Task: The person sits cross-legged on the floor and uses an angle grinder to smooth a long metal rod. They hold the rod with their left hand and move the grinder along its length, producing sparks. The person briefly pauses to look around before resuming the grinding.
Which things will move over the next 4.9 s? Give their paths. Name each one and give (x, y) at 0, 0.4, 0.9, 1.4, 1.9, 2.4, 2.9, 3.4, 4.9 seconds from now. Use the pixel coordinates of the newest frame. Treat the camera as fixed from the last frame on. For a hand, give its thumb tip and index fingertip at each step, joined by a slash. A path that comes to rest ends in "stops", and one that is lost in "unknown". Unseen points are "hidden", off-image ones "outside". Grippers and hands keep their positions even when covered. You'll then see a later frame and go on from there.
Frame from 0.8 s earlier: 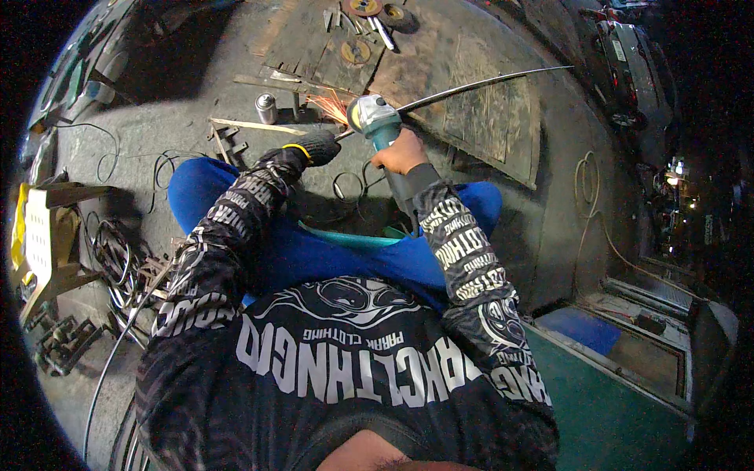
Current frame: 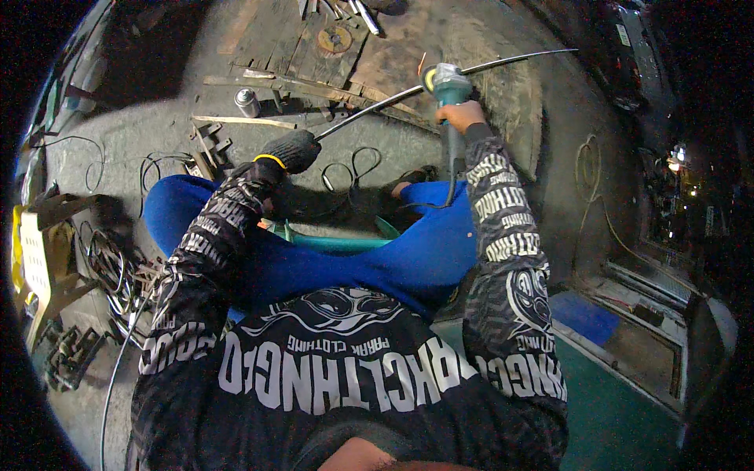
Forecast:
teal angle grinder: (451, 94) (487, 76) (509, 65) (482, 83) (428, 91) (385, 116) (369, 128) (416, 107) (491, 75)
long metal rod: (371, 110) (372, 110) (371, 112) (372, 111) (367, 112) (420, 89) (409, 92) (362, 108) (374, 107)
right hand: (434, 123)/(453, 115) (471, 95)/(480, 92) (495, 71)/(497, 74) (465, 100)/(474, 101) (411, 111)/(429, 111) (371, 152)/(398, 138) (359, 164)/(387, 143) (402, 136)/(426, 128) (473, 90)/(481, 91)

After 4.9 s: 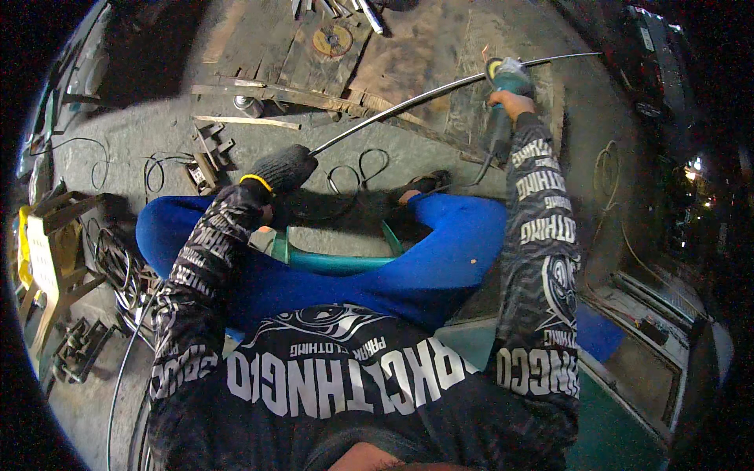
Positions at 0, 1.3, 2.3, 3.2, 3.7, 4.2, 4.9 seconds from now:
teal angle grinder: (510, 84) (374, 139) (439, 113) (537, 70) (521, 71) (447, 90) (358, 122)
long metal rod: (377, 118) (422, 101) (373, 109) (381, 102) (379, 104) (371, 109) (413, 92)
left hand: (310, 167)/(302, 168) (314, 155)/(302, 159) (305, 150)/(300, 152) (322, 157)/(303, 149) (301, 147)/(294, 151) (309, 146)/(296, 155) (309, 148)/(299, 150)
right hand: (488, 100)/(498, 100) (358, 181)/(392, 156) (420, 143)/(446, 140) (520, 82)/(517, 82) (499, 92)/(498, 89) (422, 127)/(443, 120) (345, 164)/(375, 150)

